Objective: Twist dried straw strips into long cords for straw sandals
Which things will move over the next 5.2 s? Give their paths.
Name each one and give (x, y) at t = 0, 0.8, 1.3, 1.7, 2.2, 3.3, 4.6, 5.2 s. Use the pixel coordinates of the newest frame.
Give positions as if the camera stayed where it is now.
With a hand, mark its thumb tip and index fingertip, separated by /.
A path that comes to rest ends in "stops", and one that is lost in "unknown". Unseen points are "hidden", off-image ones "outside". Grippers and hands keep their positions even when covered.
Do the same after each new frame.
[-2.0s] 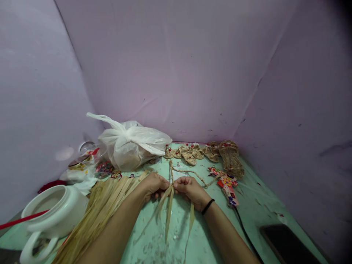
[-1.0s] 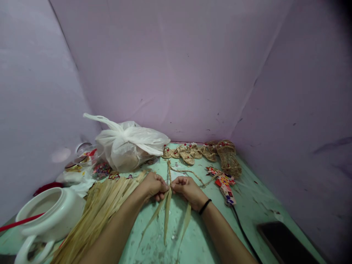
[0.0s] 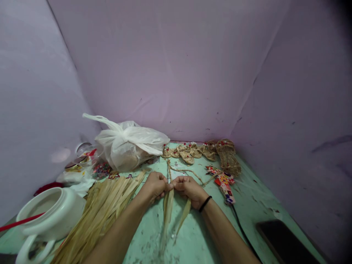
left hand: (173, 186)/(169, 184) (170, 189)/(167, 190) (167, 186)/(163, 186) (166, 188)/(164, 188) (163, 191)/(165, 193) (166, 192)/(164, 193) (162, 195)/(162, 198) (165, 192)/(163, 197)
right hand: (173, 187)/(174, 187) (172, 189)/(173, 193) (172, 190)/(170, 195) (171, 183)/(170, 187) (168, 190)/(170, 195) (169, 190)/(170, 194) (168, 194)/(170, 197) (169, 195)/(169, 194)

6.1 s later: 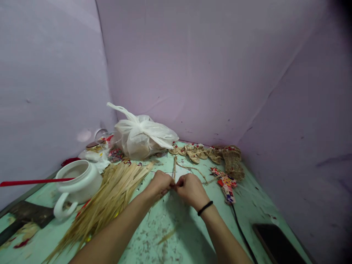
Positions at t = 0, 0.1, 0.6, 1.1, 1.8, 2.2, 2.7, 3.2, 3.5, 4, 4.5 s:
left hand: (173, 185)/(169, 183) (173, 184)/(169, 183) (172, 184)/(168, 183) (170, 187)/(168, 188) (171, 183)/(173, 186) (171, 186)/(170, 188) (172, 185)/(168, 185) (170, 186)/(169, 186) (167, 188)/(166, 191) (140, 171)/(140, 170) (146, 167)/(146, 169)
right hand: (179, 188)/(176, 190) (178, 188)/(174, 190) (176, 181)/(176, 183) (175, 187)/(177, 187) (173, 186)/(174, 186) (176, 188)/(174, 189) (175, 191)/(174, 196) (172, 186)/(172, 189) stops

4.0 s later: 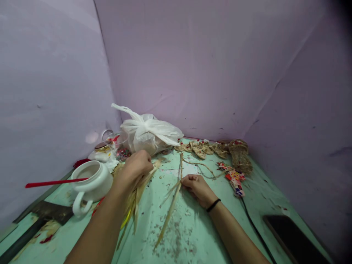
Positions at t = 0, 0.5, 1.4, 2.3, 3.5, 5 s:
dried straw strip: (137, 198) (138, 195) (159, 208) (181, 213) (188, 215) hidden
left hand: (149, 168)/(149, 168) (155, 165)/(154, 166) (178, 180)/(175, 185) (181, 181)/(182, 185) (184, 183)/(179, 183) (181, 182)/(178, 180)
right hand: (180, 181)/(184, 185) (181, 182)/(184, 185) (182, 180)/(184, 182) (184, 181)/(185, 182) (184, 181)/(187, 183) (187, 185)/(184, 187)

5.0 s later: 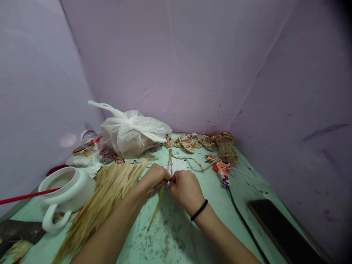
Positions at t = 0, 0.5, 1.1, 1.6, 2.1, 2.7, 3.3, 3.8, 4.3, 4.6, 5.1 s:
left hand: (168, 180)/(165, 178) (169, 178)/(167, 180) (166, 181)/(164, 186) (166, 184)/(164, 182) (163, 170)/(163, 173) (165, 184)/(165, 186) (166, 184)/(164, 184) (165, 183)/(165, 184) (162, 185)/(162, 187) (175, 195)/(175, 194) (170, 183)/(171, 188)
right hand: (175, 182)/(173, 184) (173, 174)/(171, 175) (170, 182)/(171, 187) (168, 181)/(169, 182) (168, 181)/(170, 184) (170, 183)/(166, 187) (168, 189)/(166, 194) (165, 181)/(167, 182) (168, 184)/(168, 185) (171, 186)/(170, 184) (168, 183)/(170, 184)

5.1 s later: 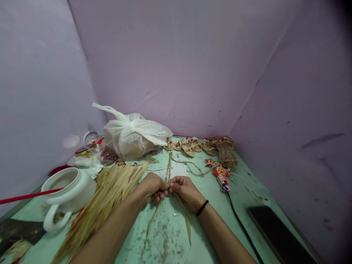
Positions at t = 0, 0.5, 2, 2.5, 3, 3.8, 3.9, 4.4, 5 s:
dried straw strip: hidden hidden hidden (126, 188) (160, 182) (185, 212) (181, 215) hidden hidden
left hand: (170, 187)/(171, 192) (167, 190)/(167, 193) (168, 195)/(167, 196) unknown
right hand: (168, 187)/(169, 188) (173, 191)/(172, 197) unknown

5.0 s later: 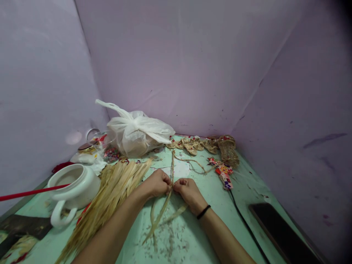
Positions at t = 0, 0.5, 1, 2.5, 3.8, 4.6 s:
left hand: (167, 190)/(170, 194) (179, 200)/(178, 195) (173, 185)/(176, 189) (174, 183)/(170, 187) (178, 193)/(177, 196) (171, 190)/(172, 193)

